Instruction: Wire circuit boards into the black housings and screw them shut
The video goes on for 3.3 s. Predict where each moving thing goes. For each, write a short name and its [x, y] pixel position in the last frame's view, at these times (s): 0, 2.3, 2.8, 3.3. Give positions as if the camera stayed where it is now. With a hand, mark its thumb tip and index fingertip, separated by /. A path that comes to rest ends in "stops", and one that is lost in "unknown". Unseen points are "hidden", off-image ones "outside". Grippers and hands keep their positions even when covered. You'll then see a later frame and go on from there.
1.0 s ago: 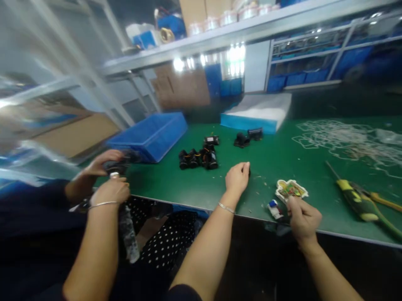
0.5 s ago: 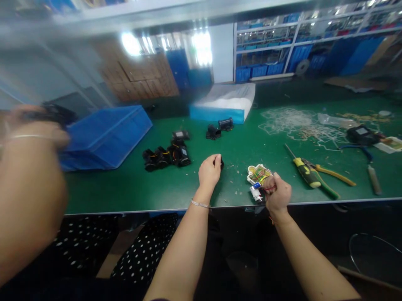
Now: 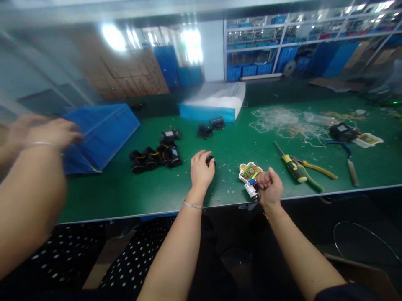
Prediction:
white-framed circuit board with blue connector: [250, 175] outside outside hidden
right hand: [271, 169]/[270, 185] outside outside outside

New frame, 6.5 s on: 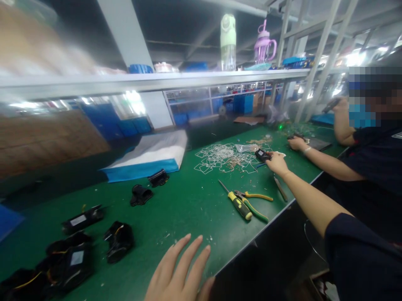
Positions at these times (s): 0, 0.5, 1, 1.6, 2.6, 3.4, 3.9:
black plastic housing with label and wires: [262, 156] [263, 154] [258, 132] [180, 213] [170, 221] [163, 234] [165, 231]
white-framed circuit board: [280, 156] [280, 156] [273, 139] [204, 202] [193, 202] [188, 207] [188, 211]
right hand: [267, 160]/[270, 153] [262, 160]/[269, 156] [254, 142]/[260, 139] [183, 227]/[188, 214] [196, 213]/[190, 190] [193, 212]/[183, 198] [190, 213]/[186, 199]

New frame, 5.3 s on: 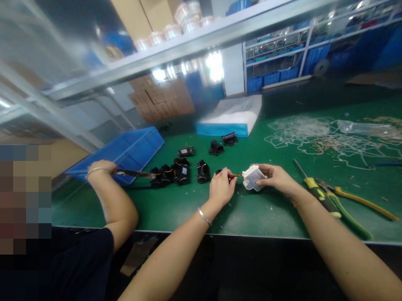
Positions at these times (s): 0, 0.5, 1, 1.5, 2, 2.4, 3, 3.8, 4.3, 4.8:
black plastic housing with label and wires: [225, 176] [220, 178] [221, 177] [225, 178] [229, 177] [228, 179] [229, 185] [231, 189] stops
white-framed circuit board: [253, 178] [253, 177] [253, 176] [253, 175] [259, 165] [259, 166] [260, 171] [263, 168] [269, 162] [266, 164]
left hand: [234, 178]/[232, 176] [235, 183]/[234, 179] [233, 183]/[234, 179] [234, 181]/[234, 177] [235, 182]/[235, 174] [236, 184]/[233, 177] [230, 174]/[230, 175] [229, 167]/[228, 178] [233, 176]/[230, 180] [233, 179]/[231, 181]

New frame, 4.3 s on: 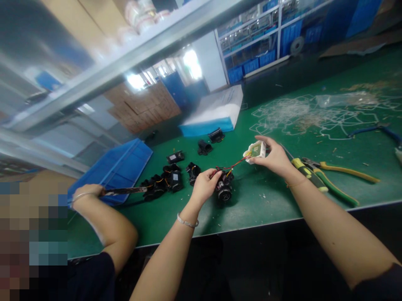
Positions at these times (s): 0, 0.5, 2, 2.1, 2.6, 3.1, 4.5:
black plastic housing with label and wires: [224, 186] [226, 185] [220, 176] [231, 180] [227, 181] [234, 192] [230, 183]
white-framed circuit board: [255, 151] [253, 153] [253, 160] [253, 160] [253, 160] [252, 161] [244, 173]
left hand: [222, 172]/[221, 176] [222, 176]/[221, 178] [242, 187]/[243, 180] [232, 176]/[236, 165] [233, 180]/[230, 172] [237, 189]/[230, 173] [235, 196]/[237, 193]
right hand: [250, 160]/[256, 137] [249, 162]/[253, 140] [251, 169]/[247, 148] [252, 169]/[247, 148] [252, 170]/[245, 149] [252, 170]/[245, 150] [242, 181]/[242, 178]

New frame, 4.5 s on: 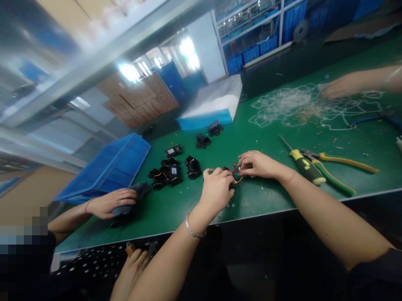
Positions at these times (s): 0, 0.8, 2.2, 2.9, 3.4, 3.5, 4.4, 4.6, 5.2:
black plastic housing with label and wires: [228, 176] [225, 176] [224, 187] [224, 187] [223, 185] [223, 185] [224, 185] [225, 185] [227, 188]
white-framed circuit board: [242, 166] [248, 172] stops
pliers with yellow and green handles: [333, 166] [333, 166] [231, 227] [227, 228] [227, 232] [226, 233] [226, 237] [228, 239] [223, 239]
left hand: [233, 189]/[235, 186] [235, 185]/[235, 186] [225, 196]/[228, 182] [225, 197]/[228, 182] [224, 197]/[229, 185] [224, 197]/[229, 185] [233, 188]/[234, 186] stops
right hand: [240, 174]/[240, 171] [272, 166]/[270, 148] [244, 215]/[241, 213] [243, 210]/[241, 211] [243, 209]/[243, 212] [244, 208]/[243, 212] [245, 209]/[247, 216] [246, 210]/[247, 214] [244, 209]/[248, 218]

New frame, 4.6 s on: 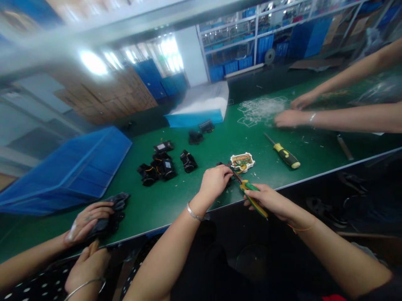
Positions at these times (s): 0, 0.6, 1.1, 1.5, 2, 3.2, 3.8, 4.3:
black plastic housing with label and wires: [223, 173] [226, 175] [225, 176] [226, 175] [224, 173] [213, 170] [209, 171] [208, 173]
white-framed circuit board: [242, 162] [242, 162] [242, 162] [242, 162] [239, 168] [249, 169] [246, 171] [246, 171]
pliers with yellow and green handles: [250, 191] [249, 188] [265, 182] [276, 167] [280, 168] stops
left hand: [232, 175]/[233, 175] [232, 174]/[234, 175] [233, 179]/[231, 174] [234, 188]/[226, 161] [230, 186]/[225, 163] [212, 181]/[214, 156] [214, 184]/[210, 159] [214, 183]/[210, 161]
right hand: [245, 191]/[245, 195] [244, 190]/[247, 198] [262, 178]/[258, 181] [260, 170]/[263, 154] [239, 174]/[234, 162] [249, 176]/[241, 161] [213, 178]/[215, 178] [209, 184]/[216, 189]

